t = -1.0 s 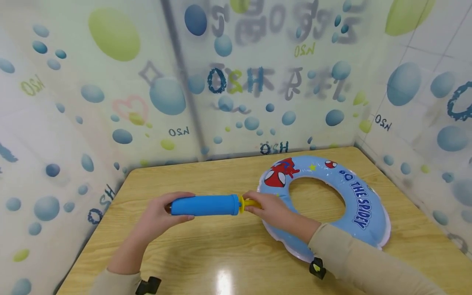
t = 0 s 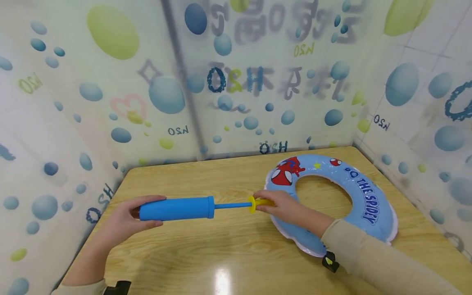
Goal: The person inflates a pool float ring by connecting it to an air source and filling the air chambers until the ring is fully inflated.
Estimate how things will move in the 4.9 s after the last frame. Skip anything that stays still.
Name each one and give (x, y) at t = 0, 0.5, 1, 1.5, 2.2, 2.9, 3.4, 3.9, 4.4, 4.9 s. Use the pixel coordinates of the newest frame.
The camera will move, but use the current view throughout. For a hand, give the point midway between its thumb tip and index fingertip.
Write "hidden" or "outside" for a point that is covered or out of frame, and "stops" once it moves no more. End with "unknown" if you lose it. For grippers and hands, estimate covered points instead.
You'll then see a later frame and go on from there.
blue hand pump with yellow nozzle: (195, 208) (193, 210) (222, 206) (233, 207) (205, 211) (205, 204) (222, 206) (214, 204) (191, 206) (197, 203)
blue Spider-Man swim ring: (329, 204) (338, 203) (338, 207) (333, 209) (342, 208) (339, 208) (325, 207) (319, 201) (324, 197) (328, 198)
left hand: (160, 209) (159, 210) (191, 206) (202, 207) (172, 212) (172, 205) (192, 207) (182, 207) (155, 209) (162, 205)
right hand: (250, 205) (259, 205) (255, 205) (250, 208) (261, 210) (256, 204) (242, 205) (240, 203) (248, 200) (251, 200)

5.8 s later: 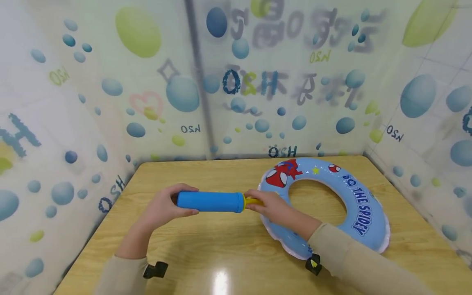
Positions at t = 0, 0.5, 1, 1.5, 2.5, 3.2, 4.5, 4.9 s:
blue hand pump with yellow nozzle: (225, 202) (209, 202) (193, 201) (208, 203) (220, 203) (220, 202) (220, 207) (218, 207)
blue Spider-Man swim ring: (323, 207) (328, 205) (335, 199) (328, 203) (320, 208) (321, 208) (318, 212) (315, 211)
left hand: (194, 202) (176, 202) (159, 202) (178, 204) (190, 205) (219, 205) (231, 211) (230, 211)
right hand: (240, 203) (250, 204) (257, 199) (246, 202) (236, 205) (235, 203) (268, 208) (265, 208)

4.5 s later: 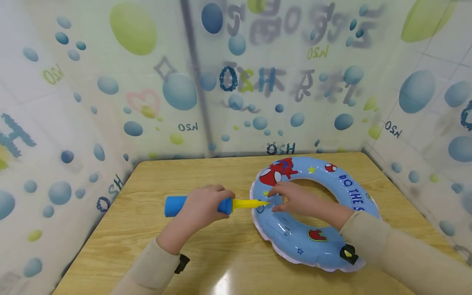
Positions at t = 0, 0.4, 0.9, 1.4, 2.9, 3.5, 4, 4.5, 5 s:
blue hand pump with yellow nozzle: (217, 206) (215, 206) (215, 207) (215, 207) (213, 217) (212, 219) stops
blue Spider-Man swim ring: (316, 210) (313, 209) (312, 208) (312, 209) (310, 212) (310, 213) (310, 215) (311, 219) (311, 220)
left hand: (228, 209) (227, 209) (227, 209) (227, 210) (224, 222) (223, 224) (222, 226) stops
right hand: (266, 206) (263, 207) (262, 206) (261, 208) (260, 210) stops

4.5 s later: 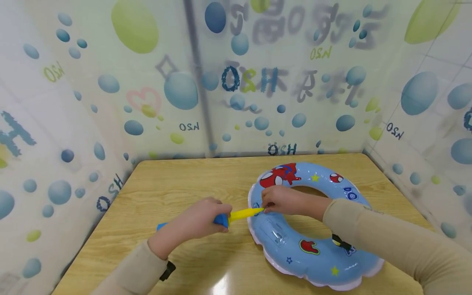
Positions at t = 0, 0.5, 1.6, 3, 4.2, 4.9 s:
blue hand pump with yellow nozzle: (212, 221) (211, 221) (208, 215) (192, 214) (188, 214) (175, 205)
blue Spider-Man swim ring: (313, 220) (313, 221) (313, 223) (318, 222) (314, 216) (285, 202)
left hand: (223, 227) (222, 227) (223, 219) (207, 215) (203, 216) (188, 206)
right hand: (260, 213) (260, 213) (259, 214) (264, 212) (263, 204) (255, 217)

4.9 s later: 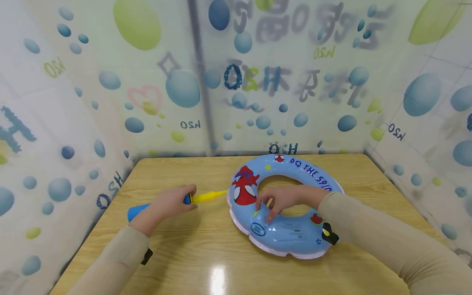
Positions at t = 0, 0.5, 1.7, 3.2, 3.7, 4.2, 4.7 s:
left hand: (190, 205) (185, 194) (215, 194) (255, 217) (274, 220) (292, 224) (293, 226)
right hand: (257, 216) (275, 228) (278, 231) (286, 218) (294, 222) (298, 227) (297, 235)

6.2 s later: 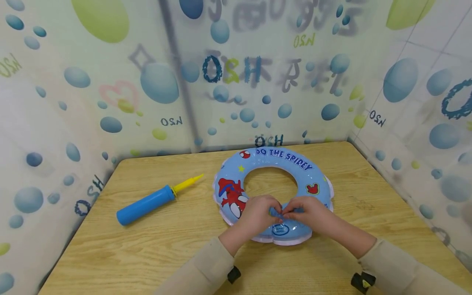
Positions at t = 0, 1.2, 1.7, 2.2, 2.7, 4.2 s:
blue Spider-Man swim ring: (274, 191) (274, 191) (273, 189) (274, 189) (274, 189) (266, 178)
left hand: (279, 218) (280, 214) (280, 215) (281, 216) (280, 212) (233, 190)

